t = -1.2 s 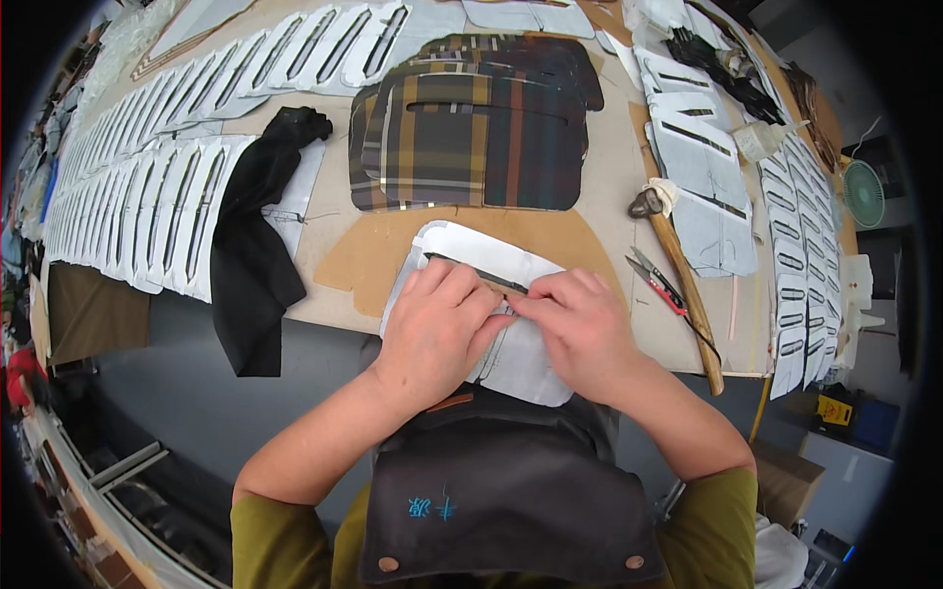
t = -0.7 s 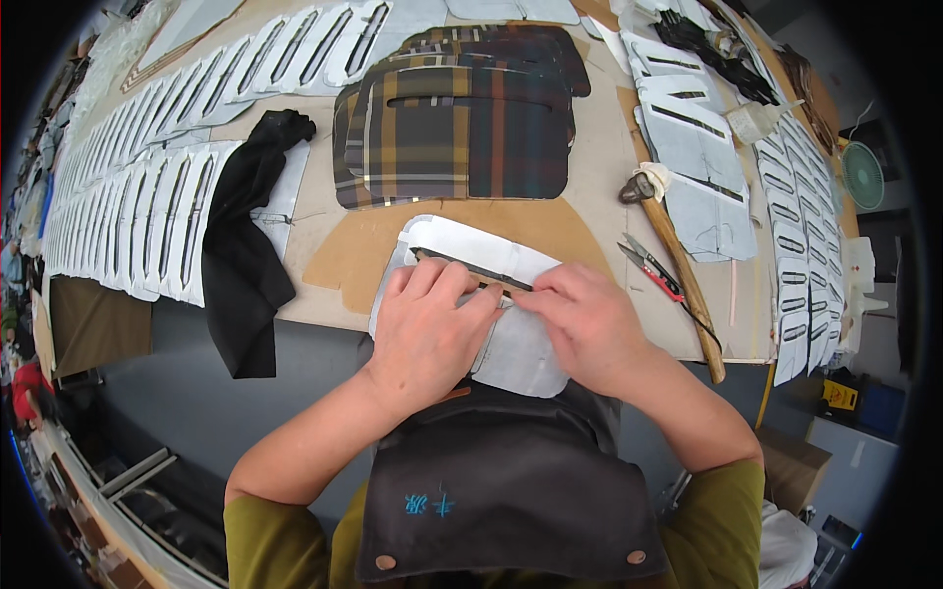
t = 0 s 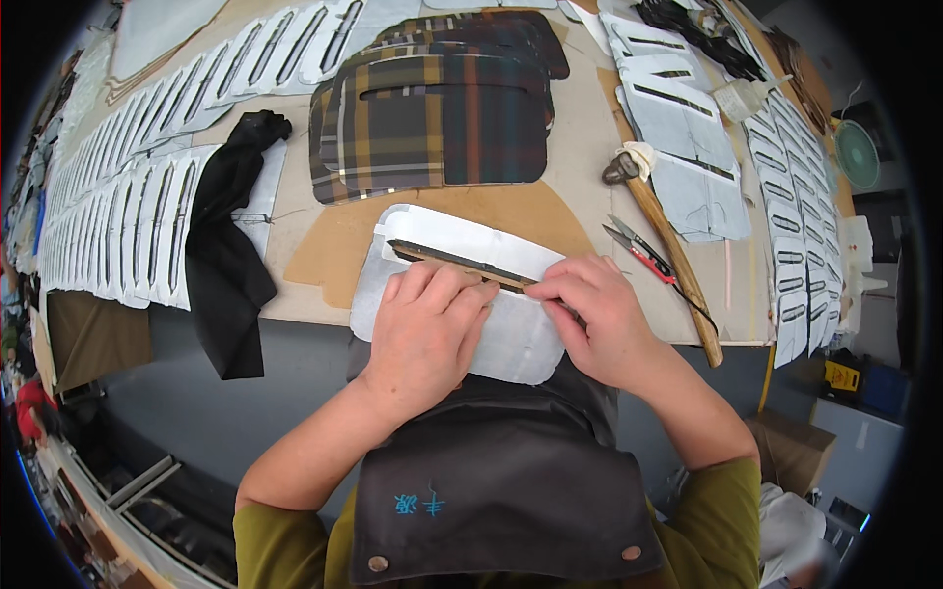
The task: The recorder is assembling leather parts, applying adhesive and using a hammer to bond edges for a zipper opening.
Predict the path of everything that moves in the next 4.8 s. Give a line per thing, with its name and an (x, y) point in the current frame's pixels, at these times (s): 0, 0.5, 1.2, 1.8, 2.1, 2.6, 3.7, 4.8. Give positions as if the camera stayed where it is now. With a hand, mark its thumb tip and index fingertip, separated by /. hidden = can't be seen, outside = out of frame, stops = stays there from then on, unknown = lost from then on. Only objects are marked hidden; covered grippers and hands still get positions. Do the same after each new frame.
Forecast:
white-backed panel with zipper slot: (464, 294) (469, 293) (473, 295) (474, 298) (462, 297) (469, 295) (470, 295) (508, 197)
left hand: (472, 313)/(493, 290) (482, 322)/(510, 290) (481, 331)/(526, 299) (447, 323)/(449, 313) (423, 306)/(411, 274) (422, 308)/(422, 261) (413, 297)/(409, 278) (429, 284)/(423, 244)
right hand: (555, 306)/(539, 297) (571, 316)/(549, 297) (570, 315)/(564, 276) (546, 298)/(532, 269) (488, 281)/(461, 256) (522, 305)/(500, 260) (444, 272)/(412, 241) (575, 282)/(572, 265)

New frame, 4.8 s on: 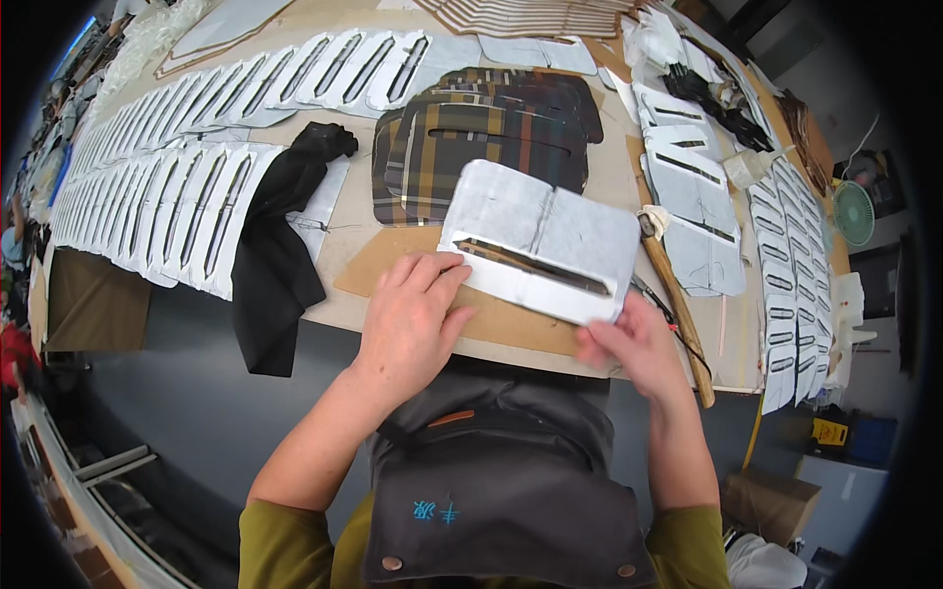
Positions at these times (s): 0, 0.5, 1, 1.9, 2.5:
white-backed panel with zipper slot: (541, 243) (533, 276) (528, 287) (513, 268) (502, 300)
left hand: (465, 310)/(466, 274) (460, 326)/(459, 316) (480, 327)/(485, 314) (463, 341)/(456, 330) (501, 325)/(512, 316)
right hand: (591, 322)/(589, 309) (507, 327)/(516, 298) (523, 312)/(529, 303) (524, 295)/(530, 297) (518, 302)/(514, 317)

